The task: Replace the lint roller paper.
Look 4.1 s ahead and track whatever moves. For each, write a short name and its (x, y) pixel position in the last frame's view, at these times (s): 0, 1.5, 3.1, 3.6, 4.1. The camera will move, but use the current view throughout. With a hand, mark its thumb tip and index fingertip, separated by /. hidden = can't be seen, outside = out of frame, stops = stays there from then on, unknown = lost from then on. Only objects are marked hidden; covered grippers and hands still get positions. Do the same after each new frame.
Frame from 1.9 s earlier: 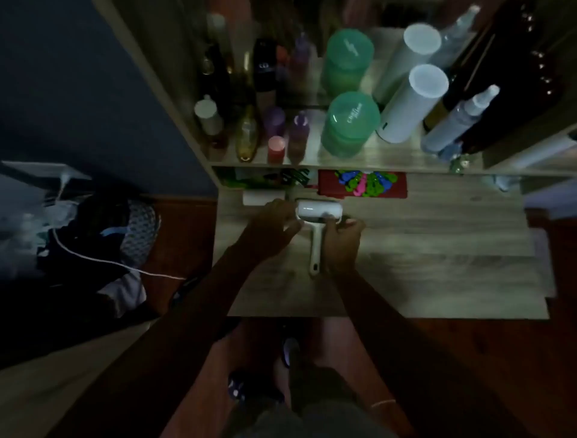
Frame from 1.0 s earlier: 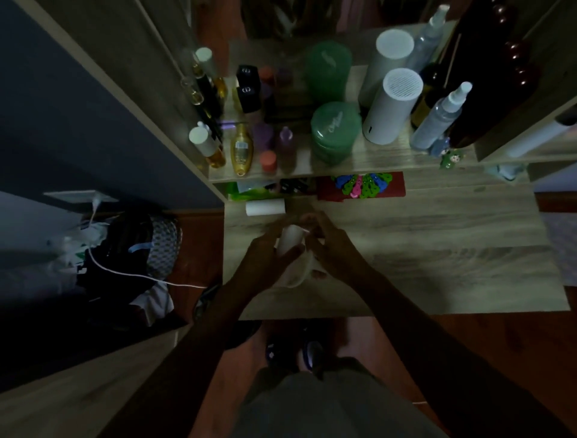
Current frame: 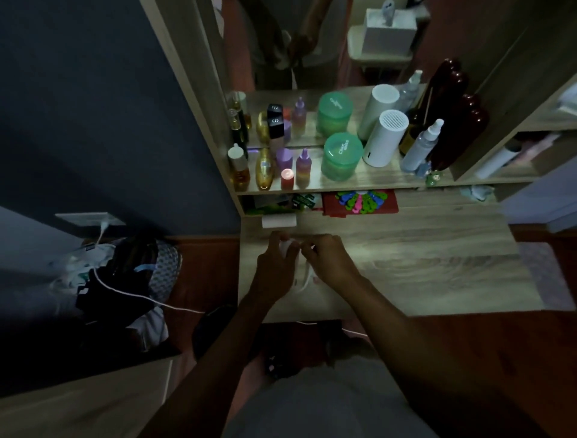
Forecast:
white lint roller handle: (309, 274) (345, 267) (351, 270) stops
used white lint roll: (288, 247) (308, 241) hidden (287, 238) (280, 236)
round white end cap: hidden hidden hidden (308, 238) (323, 234)
left hand: (296, 240)/(290, 237) (306, 221)/(300, 222) unknown
right hand: (304, 245)/(303, 256) (339, 241)/(338, 242) (316, 233)/(313, 232) (306, 248)/(308, 235) (320, 236)/(319, 236)

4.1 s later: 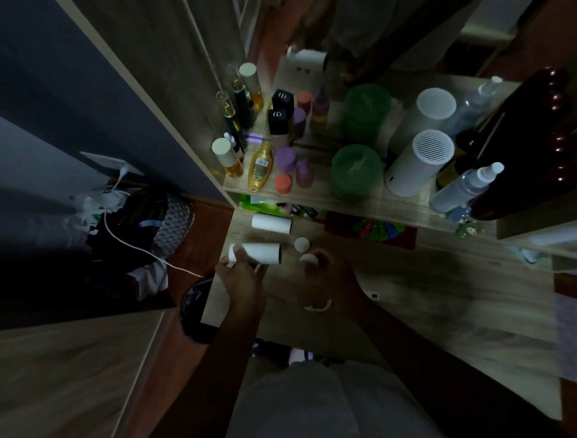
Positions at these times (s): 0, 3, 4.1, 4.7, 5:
used white lint roll: (256, 253) (173, 318) hidden hidden hidden
fresh white lint roll: (271, 223) (271, 223) (279, 250) (266, 264) (267, 265)
round white end cap: (302, 244) (302, 244) (302, 244) (287, 249) (275, 247)
round white end cap: (308, 260) hidden hidden (322, 242) (322, 242)
left hand: (239, 248)/(235, 250) (170, 333)/(164, 326) (286, 258)/(280, 240) (274, 277)/(260, 247) (279, 277)/(260, 232)
right hand: (304, 262)/(305, 260) (178, 334)/(179, 325) (310, 259)/(310, 248) (292, 259)/(290, 249) (282, 255)/(280, 245)

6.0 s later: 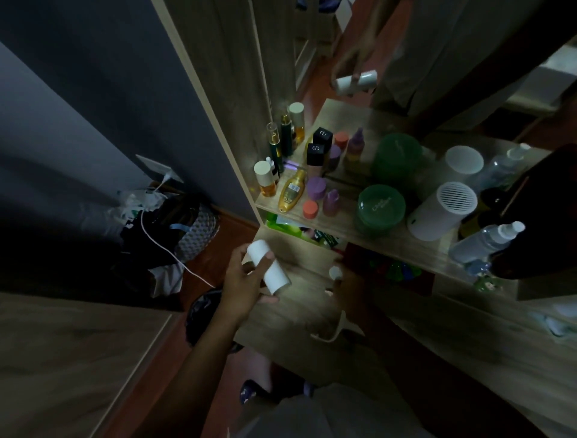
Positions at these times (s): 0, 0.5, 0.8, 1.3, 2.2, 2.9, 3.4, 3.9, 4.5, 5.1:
white lint roller handle: (344, 324) (344, 324) (344, 324) (344, 324) (340, 326) (305, 280) (297, 263) (303, 261) stops
fresh white lint roll: (269, 266) (250, 264) (240, 263) (242, 264) (250, 257) (244, 253) (258, 258) (266, 260) (266, 259) (272, 262)
round white end cap: (335, 273) (303, 273) (272, 258) (260, 272) hidden hidden hidden hidden hidden hidden
left hand: (272, 254)/(259, 247) (249, 251)/(242, 254) (236, 252)/(232, 254) (234, 252)/(236, 255) (251, 250)/(237, 240) (245, 245)/(233, 234) (256, 251)/(251, 235) (261, 250)/(265, 237) (262, 249)/(268, 237) (271, 251)/(275, 236)
right hand: (336, 277)/(337, 271) (304, 273)/(306, 271) (280, 258)/(279, 250) (267, 270)/(271, 264) (335, 292)/(343, 289) (290, 294)/(286, 241) (280, 226)/(287, 235) (304, 257)/(279, 211) (309, 269)/(289, 221) (286, 225)/(295, 242)

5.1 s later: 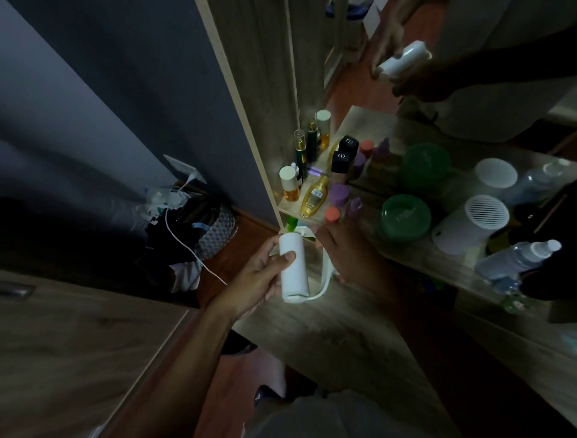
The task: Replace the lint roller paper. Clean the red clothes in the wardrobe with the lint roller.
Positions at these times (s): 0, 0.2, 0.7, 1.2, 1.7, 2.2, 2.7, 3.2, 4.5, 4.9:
white lint roller handle: (327, 268) (325, 268) (317, 258) (282, 265) (49, 333) outside outside outside outside outside
fresh white lint roll: (294, 266) (295, 266) (289, 254) (256, 260) (55, 321) outside outside outside outside outside
wooden sliding wardrobe door: (77, 352) (77, 352) (77, 352) (77, 352) (77, 352) (77, 352) outside outside hidden hidden
left hand: (295, 255)/(298, 240) (295, 255)/(299, 239) (292, 252)/(283, 209) (261, 255)/(251, 215) (34, 322)/(24, 291) outside outside outside outside outside
right hand: (309, 231)/(317, 248) (304, 233)/(312, 245) (310, 210)/(307, 224) (275, 223)/(280, 240) (71, 290)/(120, 302) outside outside outside outside outside

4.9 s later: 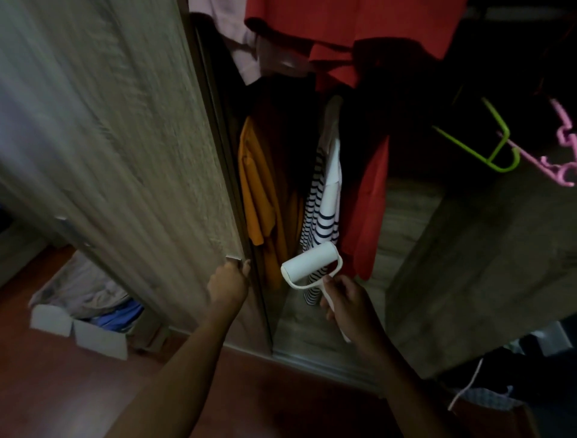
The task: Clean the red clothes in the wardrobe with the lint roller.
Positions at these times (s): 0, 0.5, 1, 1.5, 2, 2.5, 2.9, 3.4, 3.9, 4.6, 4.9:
white lint roller handle: (321, 284) (438, 243) (409, 170) (347, 232) (367, 156) (336, 258) (361, 172) (334, 266) (349, 205) (336, 284) (352, 201)
fresh white lint roll: (310, 261) (432, 205) (394, 146) (328, 221) (344, 139) (320, 253) (341, 152) (321, 261) (325, 189) (323, 282) (334, 187)
wooden sliding wardrobe door: (126, 163) (120, 123) stops
red shirt on a hanger: (368, 212) (368, 212) (355, 195) (345, 184) (343, 194) (342, 190) (346, 194) (350, 191) (354, 189) (353, 187) (352, 177)
left hand: (249, 260)/(241, 274) (351, 188)/(353, 190) (348, 166)/(354, 169) (309, 147)/(312, 167) (320, 140)/(307, 183) (321, 143)/(310, 186) (326, 140)/(322, 176) (337, 139)/(325, 177) (331, 144)/(329, 176) (327, 143)/(334, 164) (331, 144)/(339, 164)
right hand: (325, 277)/(323, 292) (431, 248)/(416, 251) (409, 173)/(393, 182) (348, 236)/(336, 240) (366, 164)/(363, 175) (337, 266)/(334, 263) (362, 183)/(355, 175) (345, 274)/(338, 264) (359, 222)/(350, 207) (346, 291)/(339, 282) (359, 217)/(354, 205)

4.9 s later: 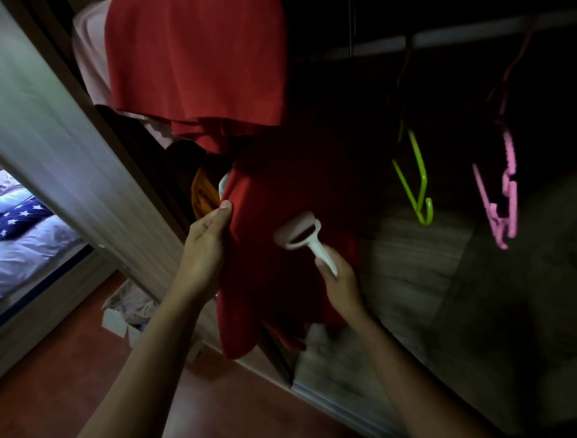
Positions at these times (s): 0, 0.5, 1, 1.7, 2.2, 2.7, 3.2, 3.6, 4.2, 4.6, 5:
white lint roller handle: (314, 243) (328, 241) (325, 293) (341, 160) (334, 232) (310, 297) (325, 173) (295, 291) (304, 234) (318, 272) (324, 351)
fresh white lint roll: (295, 228) (310, 227) (313, 287) (321, 141) (318, 225) (298, 298) (296, 151) (271, 279) (277, 218) (302, 262) hidden
red shirt on a hanger: (279, 226) (282, 233) (282, 232) (278, 228) (276, 229) (280, 224) (283, 231) (285, 228) (282, 239) (278, 229) (277, 233)
left hand: (226, 203)/(252, 217) (226, 203)/(247, 223) (223, 204)/(248, 225) (216, 202)/(243, 221) (212, 201)/(239, 221) (224, 208)/(247, 227) (233, 209)/(260, 229) (231, 210)/(254, 231) (228, 209)/(253, 228) (225, 207)/(252, 224) (229, 210)/(254, 232)
right hand: (318, 260)/(319, 246) (332, 255)/(331, 243) (335, 301)/(334, 294) (345, 186)/(343, 170) (340, 243)/(340, 236) (319, 302)/(316, 294) (332, 195)/(330, 179) (302, 305)/(299, 290) (311, 252)/(310, 236) (323, 287)/(320, 275) (320, 357)/(313, 352)

